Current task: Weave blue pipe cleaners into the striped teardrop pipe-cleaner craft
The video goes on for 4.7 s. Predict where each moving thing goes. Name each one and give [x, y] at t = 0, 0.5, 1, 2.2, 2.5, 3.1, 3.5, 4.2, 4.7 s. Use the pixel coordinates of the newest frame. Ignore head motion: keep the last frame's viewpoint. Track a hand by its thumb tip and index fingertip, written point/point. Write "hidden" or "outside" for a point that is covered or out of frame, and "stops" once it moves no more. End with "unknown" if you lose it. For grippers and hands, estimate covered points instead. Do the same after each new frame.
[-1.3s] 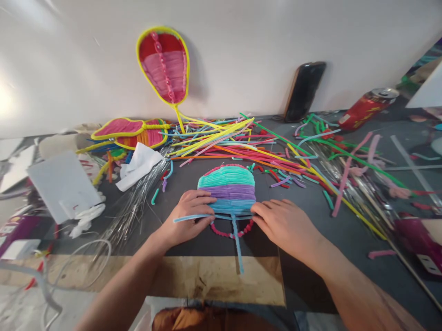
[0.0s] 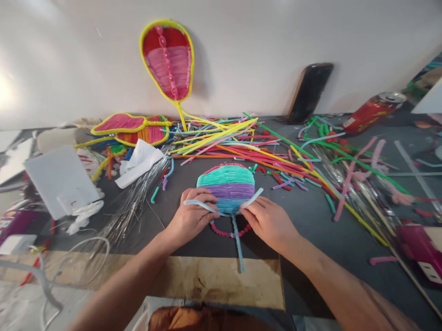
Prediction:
left hand: [217, 213]/[218, 213] [221, 213]/[221, 214] [222, 212]/[225, 212] [226, 213]/[226, 215] [225, 212]/[226, 214] [224, 209]/[223, 210] [221, 207]/[222, 209] [219, 204]/[219, 210] [205, 204]/[206, 207]
right hand: [242, 209]/[242, 213] [239, 213]/[238, 215] [234, 210]/[235, 213] [227, 216]/[228, 217] [232, 212]/[227, 206] [231, 215]/[227, 215] [230, 214]/[227, 213] [237, 209]/[231, 207] [244, 214]/[243, 221]

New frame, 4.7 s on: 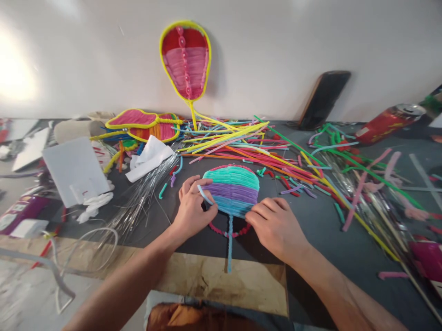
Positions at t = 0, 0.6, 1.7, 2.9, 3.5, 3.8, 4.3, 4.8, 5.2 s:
striped teardrop pipe-cleaner craft: [231, 197] [229, 197] [229, 196] [239, 197] [234, 191] [234, 189] [222, 162] [231, 174] [231, 173]
light blue pipe cleaner: [229, 214] [228, 213] [228, 212] [237, 214] [231, 209] [231, 207] [219, 181] [236, 201] [234, 198]
left hand: [212, 203]/[213, 206] [205, 201]/[203, 203] [200, 200]/[198, 204] [197, 214]/[193, 210] [227, 212]/[216, 198] [239, 205]/[227, 199] [222, 181]/[212, 179] [231, 196]/[226, 194] [231, 194]/[226, 192]
right hand: [250, 216]/[249, 223] [254, 221]/[244, 221] [257, 221]/[255, 227] [260, 221]/[249, 214] [251, 219]/[245, 218] [250, 219]/[244, 216] [266, 202]/[264, 180] [260, 202]/[253, 207] [258, 202]/[252, 205]

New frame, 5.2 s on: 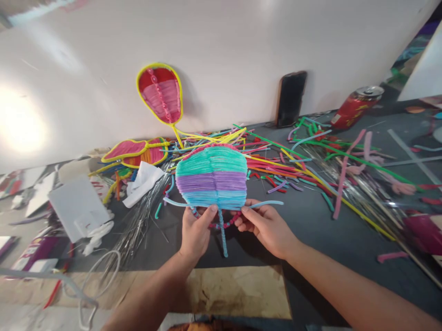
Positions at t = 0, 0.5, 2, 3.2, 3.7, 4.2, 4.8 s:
striped teardrop pipe-cleaner craft: [213, 184] [212, 184] [216, 186] [220, 188] [220, 188] [224, 192] [225, 193]
light blue pipe cleaner: [219, 207] [218, 206] [218, 210] [221, 210] [222, 211] [226, 216] [226, 216]
left hand: [216, 204]/[212, 202] [218, 206]/[209, 200] [219, 207]/[212, 202] [219, 207]/[212, 207] [221, 210]/[214, 206] [227, 214]/[223, 214] [230, 217]/[226, 211]
right hand: [240, 207]/[238, 211] [241, 206]/[240, 208] [250, 201]/[236, 212] [239, 210]/[231, 209] [239, 213]/[236, 203] [238, 216]/[236, 206] [233, 221]/[234, 210]

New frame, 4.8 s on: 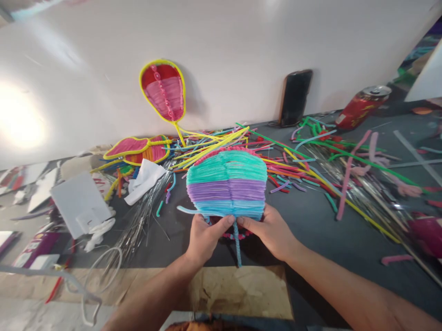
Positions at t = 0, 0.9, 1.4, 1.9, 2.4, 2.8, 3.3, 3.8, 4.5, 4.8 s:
striped teardrop pipe-cleaner craft: [228, 192] [216, 185] [215, 184] [214, 185] [214, 186] [214, 186] [216, 185] [216, 185] [217, 185] [220, 186]
light blue pipe cleaner: [229, 215] [218, 205] [218, 205] [219, 208] [219, 208] [219, 208] [221, 207] [221, 209] stops
left hand: [233, 216]/[229, 210] [220, 204]/[215, 208] [220, 204]/[214, 206] [219, 206]/[217, 211] [222, 208]/[221, 214] [221, 208]/[219, 213] [223, 208]/[223, 210] [224, 210]/[223, 212] [223, 208]/[221, 212] [226, 211]/[223, 215]
right hand: [236, 221]/[237, 209] [247, 203]/[245, 211] [246, 209]/[242, 214] [245, 208]/[245, 214] [247, 204]/[249, 210] [247, 204]/[250, 210] [246, 204]/[249, 212] [244, 211]/[244, 212] [247, 206]/[249, 216] [243, 211]/[242, 217]

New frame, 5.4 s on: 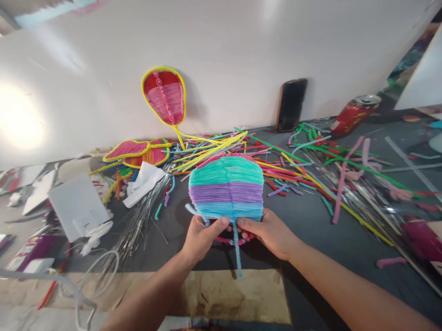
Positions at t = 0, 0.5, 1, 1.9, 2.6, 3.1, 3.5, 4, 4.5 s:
striped teardrop pipe-cleaner craft: [227, 195] [235, 190] [234, 191] [230, 194] [229, 195] [228, 196] [228, 196] [229, 196] [214, 187]
light blue pipe cleaner: [229, 218] [233, 212] [233, 213] [230, 217] [229, 217] [227, 217] [228, 219] [229, 219] [216, 209]
left hand: [228, 217]/[227, 224] [232, 223]/[233, 218] [228, 217]/[230, 218] [235, 220]/[236, 221] [233, 220]/[233, 219] [228, 217]/[225, 211] [229, 220]/[227, 215] [229, 219]/[229, 214] [215, 206]/[212, 203]
right hand: [237, 221]/[239, 225] [241, 215]/[242, 218] [240, 215]/[240, 218] [236, 218]/[239, 226] [236, 218]/[241, 231] [236, 222]/[240, 234] [237, 223]/[243, 232] [237, 222]/[245, 231] [250, 204]/[244, 217]

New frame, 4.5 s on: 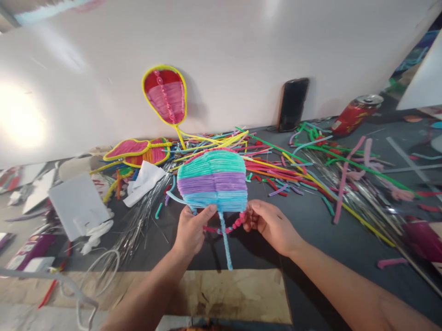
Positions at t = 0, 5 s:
striped teardrop pipe-cleaner craft: [214, 187] [214, 197]
right hand: [250, 204]/[245, 217] [195, 272]/[185, 289]

